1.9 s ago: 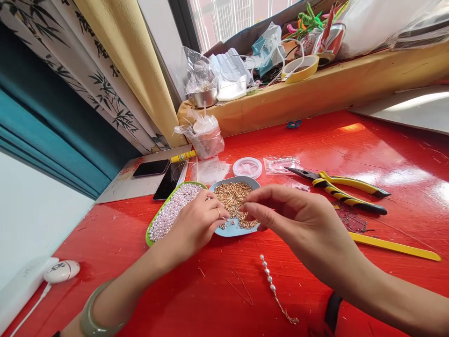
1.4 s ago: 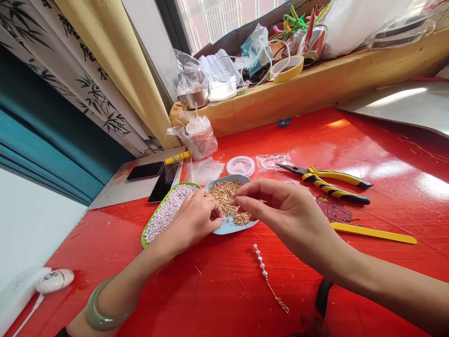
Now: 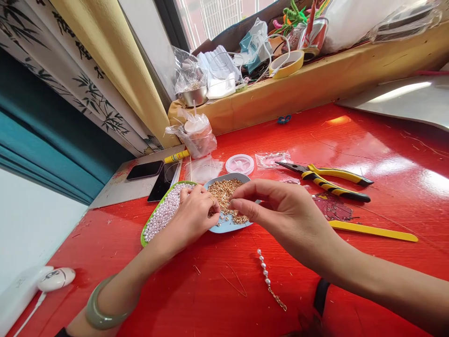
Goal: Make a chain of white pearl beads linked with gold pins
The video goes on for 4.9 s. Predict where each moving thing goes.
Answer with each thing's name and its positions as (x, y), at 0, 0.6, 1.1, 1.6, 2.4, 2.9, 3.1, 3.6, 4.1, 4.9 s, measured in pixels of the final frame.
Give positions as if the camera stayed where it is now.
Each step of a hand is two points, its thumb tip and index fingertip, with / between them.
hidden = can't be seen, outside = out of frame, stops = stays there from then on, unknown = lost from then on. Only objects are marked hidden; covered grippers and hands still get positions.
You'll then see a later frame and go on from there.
pearl strand on thin wire: (267, 278) (286, 305) (287, 305) (288, 306) (285, 304) (278, 300) (275, 299) (276, 299) (281, 303) (285, 304)
small gold bead: hidden (216, 214) (219, 223) (222, 220) (221, 217) hidden hidden hidden hidden hidden
white pearl bead: hidden hidden hidden hidden hidden hidden hidden (189, 203) (212, 219) (218, 228)
left hand: (216, 211)/(217, 217) (219, 214)/(214, 209) (221, 217)/(219, 217) (223, 223)/(223, 215) (219, 213)/(216, 215) (181, 217)/(183, 221) (182, 218)/(186, 219) (190, 204)/(190, 207) (215, 219)/(209, 216) (220, 226)/(219, 223)
right hand: (233, 202)/(230, 208) (227, 232)/(229, 243) (229, 237)/(232, 246) (228, 232)/(231, 243) (230, 225)/(225, 236) (230, 219)/(228, 230) (228, 221)/(226, 230) (228, 223)/(224, 232) (230, 229)/(228, 247) (237, 233)/(237, 250)

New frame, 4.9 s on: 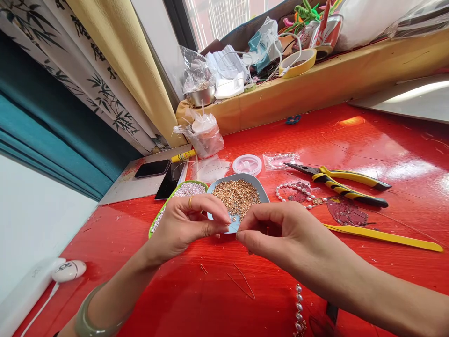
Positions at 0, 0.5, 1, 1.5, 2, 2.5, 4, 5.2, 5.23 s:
pearl strand on thin wire: (299, 310) (295, 308) (287, 304) (287, 301) (283, 298) (282, 296) (284, 299) stops
left hand: (229, 226)/(229, 223) (232, 231)/(230, 226) (228, 225)/(237, 221) (228, 226)/(238, 224) (221, 213)/(224, 223) (228, 214)/(227, 222) (221, 197)/(219, 190) (213, 209)/(209, 207) (215, 212)/(211, 209)
right hand: (247, 235)/(247, 252) (239, 227)/(231, 240) (235, 230)/(231, 235) (234, 228)/(229, 232) (237, 217)/(237, 227) (239, 218)/(236, 228) (234, 224)/(238, 236) (239, 227)/(238, 239) (238, 228)/(237, 241)

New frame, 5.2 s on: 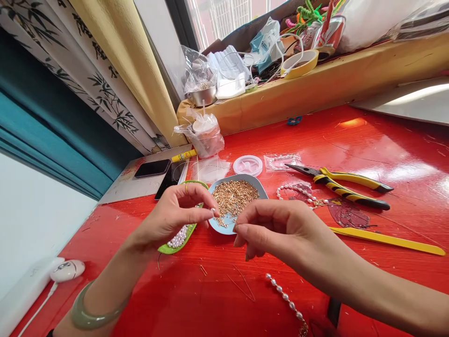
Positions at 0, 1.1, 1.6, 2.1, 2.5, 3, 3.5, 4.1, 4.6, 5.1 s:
pearl strand on thin wire: (289, 301) (295, 306) (296, 305) (296, 301) (292, 296) (291, 294) (307, 304) (316, 310) (301, 278) (302, 280)
white pearl bead: (213, 212) (230, 233) (232, 233) hidden hidden hidden hidden hidden hidden hidden
left hand: (216, 213)/(212, 210) (229, 236)/(228, 230) (229, 229)/(232, 231) (229, 226)/(235, 227) (221, 213)/(226, 218) (223, 212)/(224, 220) (226, 208)/(229, 213) (227, 201)/(231, 203) (222, 196)/(226, 195) (216, 201)/(226, 204)
right hand: (239, 230)/(238, 243) (243, 242)/(238, 261) (233, 237)/(233, 250) (234, 231)/(227, 241) (240, 215)/(237, 225) (240, 212)/(239, 224) (236, 235)/(229, 247) (234, 241)/(231, 250) (244, 224)/(245, 233) (245, 222)/(245, 229)

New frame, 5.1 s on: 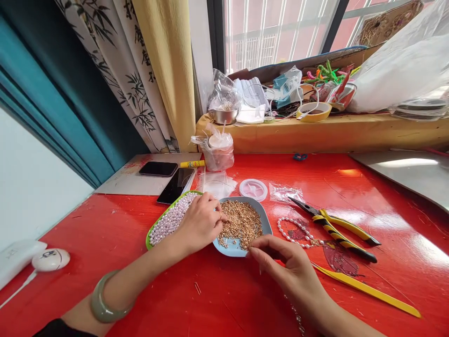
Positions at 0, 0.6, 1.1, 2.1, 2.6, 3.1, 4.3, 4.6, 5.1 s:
pearl strand on thin wire: (298, 318) (294, 315) (295, 315) (295, 316) (297, 318) (307, 333) stops
small gold bead: hidden hidden hidden hidden hidden (254, 236) (259, 245) stops
left hand: (220, 218)/(229, 223) (257, 247)/(260, 241) (247, 241)/(250, 240) (234, 239)/(238, 242) (238, 239)/(240, 244) (259, 236)/(253, 233) (266, 245)/(258, 241) stops
right hand: (250, 248)/(248, 255) (270, 219)/(266, 225) (268, 218)/(265, 228) (266, 220)/(262, 226) (264, 222)/(262, 228) (263, 250)/(267, 265) (261, 260)/(268, 273) stops

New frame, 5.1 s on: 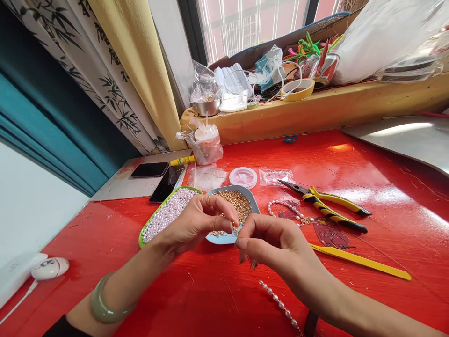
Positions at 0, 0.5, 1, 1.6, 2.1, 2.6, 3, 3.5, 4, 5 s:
pearl strand on thin wire: (280, 304) (279, 302) (274, 300) (266, 298) (270, 300) (274, 311) (277, 314) (276, 313) (275, 305) (248, 246)
white pearl bead: hidden hidden hidden hidden hidden (220, 218) (222, 224) (225, 231) (226, 234) hidden
left hand: (240, 226)/(233, 221) (242, 226)/(233, 223) (223, 206)/(222, 199) (186, 215)/(192, 215) (190, 212)/(192, 214) (224, 221)/(221, 217) (225, 224)/(226, 224) (227, 231)/(230, 229) (227, 229)/(226, 229) (252, 241)/(265, 247)
right hand: (239, 242)/(246, 254) (238, 242)/(245, 254) (234, 227)/(234, 238) (232, 227)/(234, 236) (231, 227)/(232, 239) (219, 254)/(232, 265) (221, 247)/(235, 265) (225, 242)/(237, 263) (222, 244)/(234, 260) (265, 180)/(264, 195)

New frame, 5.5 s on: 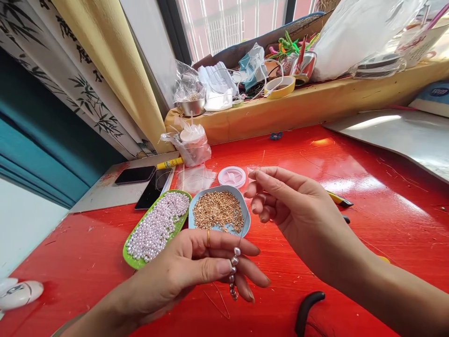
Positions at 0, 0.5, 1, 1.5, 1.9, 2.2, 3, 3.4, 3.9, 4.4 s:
pearl strand on thin wire: (233, 275) (233, 286) (235, 286) (237, 282) (249, 265) (237, 256) (248, 249) (246, 250) (244, 245) (253, 243)
left hand: (241, 263)/(257, 250) (239, 268)/(261, 258) (247, 273)/(258, 257) (238, 265)/(255, 260) (231, 260)/(240, 255) (228, 241)/(238, 240) (210, 220)/(209, 230) (205, 232)/(211, 232) (207, 235)/(217, 231) (211, 237)/(211, 230)
right hand: (252, 171)/(250, 184) (251, 174)/(247, 186) (248, 177)/(247, 186) (245, 183)/(244, 192) (236, 191)/(235, 203) (225, 200)/(228, 233) (222, 232)/(231, 250) (223, 237)/(219, 250) (232, 232)/(215, 245) (248, 240)/(220, 244)

